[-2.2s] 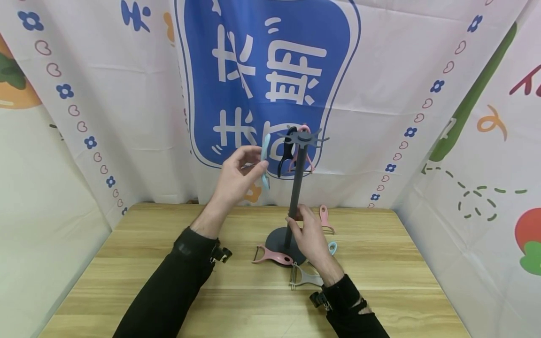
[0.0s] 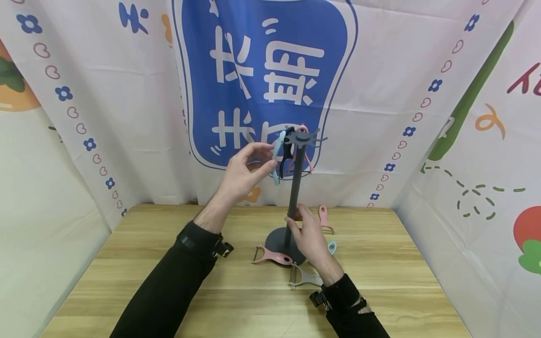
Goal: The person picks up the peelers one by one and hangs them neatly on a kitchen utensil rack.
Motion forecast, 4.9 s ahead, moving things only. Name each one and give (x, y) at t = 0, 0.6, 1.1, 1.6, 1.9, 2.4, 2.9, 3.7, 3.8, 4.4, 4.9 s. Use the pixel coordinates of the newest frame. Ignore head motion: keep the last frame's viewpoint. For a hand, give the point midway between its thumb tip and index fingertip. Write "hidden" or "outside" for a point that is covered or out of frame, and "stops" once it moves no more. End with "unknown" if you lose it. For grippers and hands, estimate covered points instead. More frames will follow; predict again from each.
left hand: (266, 156) (264, 172) (262, 185) (260, 198) (259, 203) (263, 215) (266, 230) (271, 253) (270, 255) (265, 260) (262, 256)

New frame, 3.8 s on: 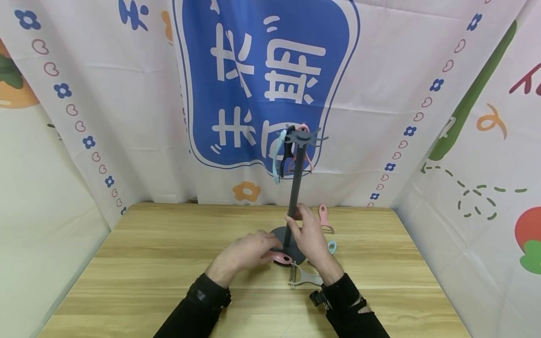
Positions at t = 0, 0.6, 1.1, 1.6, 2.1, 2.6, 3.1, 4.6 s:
pink peeler: (276, 256) (275, 258) (272, 255) (266, 243) (263, 235) (262, 223) (258, 209) (254, 178)
left hand: (270, 254) (265, 259) (262, 256) (256, 245) (253, 236) (253, 224) (249, 213) (246, 184)

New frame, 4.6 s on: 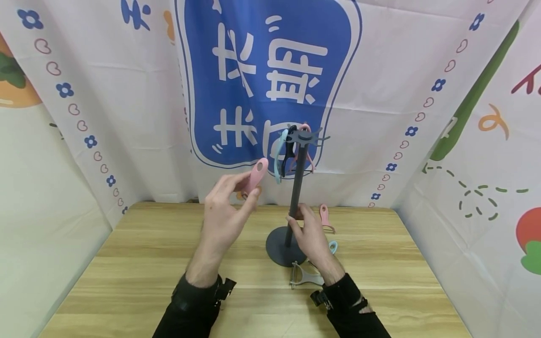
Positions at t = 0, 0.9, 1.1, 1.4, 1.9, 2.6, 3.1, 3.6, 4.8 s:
pink peeler: (255, 177) (271, 159) (274, 157) (277, 153) (281, 156) (282, 160) stops
left hand: (247, 183) (262, 166) (266, 164) (269, 160) (272, 161) (273, 169) (270, 175) (266, 189) (291, 221)
right hand: (281, 214) (281, 214) (280, 214) (280, 214) (280, 214) (281, 214) (283, 214) (291, 215) (305, 221)

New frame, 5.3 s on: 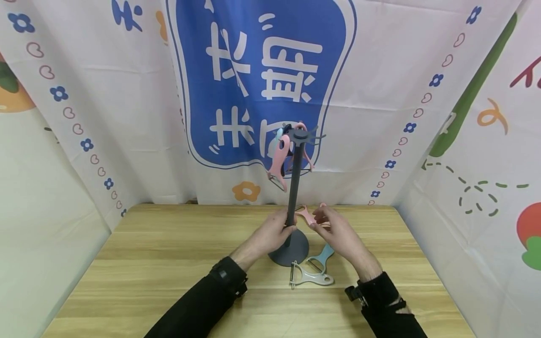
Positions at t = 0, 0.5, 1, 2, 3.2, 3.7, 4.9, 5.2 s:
light blue peeler: (279, 134) (259, 137) (232, 138) stops
pink peeler: (278, 162) (261, 164) (232, 168) stops
dark gray utensil rack: (292, 195) (279, 196) (257, 199) stops
pink peeler: (322, 214) (322, 214) (322, 214) (322, 216) (322, 215) (321, 217) (317, 198) (317, 192)
left hand: (288, 225) (276, 227) (258, 230) stops
right hand: (305, 220) (307, 217) (310, 217) (315, 212) (319, 221) (319, 218) (315, 200) (312, 193)

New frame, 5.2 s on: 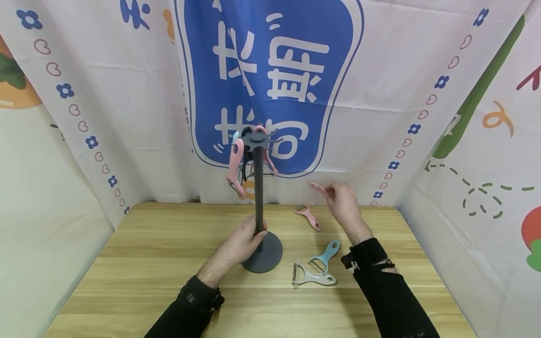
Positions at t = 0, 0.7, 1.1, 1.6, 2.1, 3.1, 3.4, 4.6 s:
pink peeler: (323, 192) (320, 177) (317, 168) (313, 162) (304, 154) (291, 141) (289, 139) (280, 154)
right hand: (316, 193) (316, 180) (313, 172) (309, 167) (300, 161) (287, 146) (284, 145) (273, 157)

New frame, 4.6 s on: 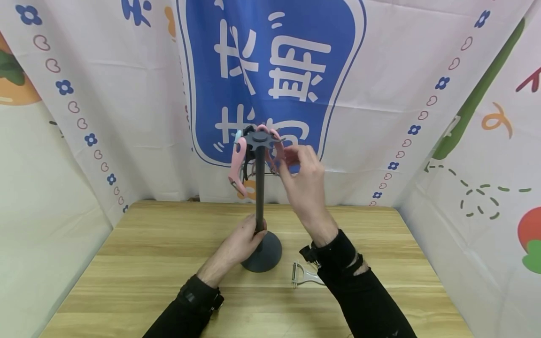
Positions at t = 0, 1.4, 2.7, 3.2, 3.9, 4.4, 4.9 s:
right hand: (274, 157) (298, 171) (299, 197) (297, 207) (297, 213) (295, 216) (295, 221)

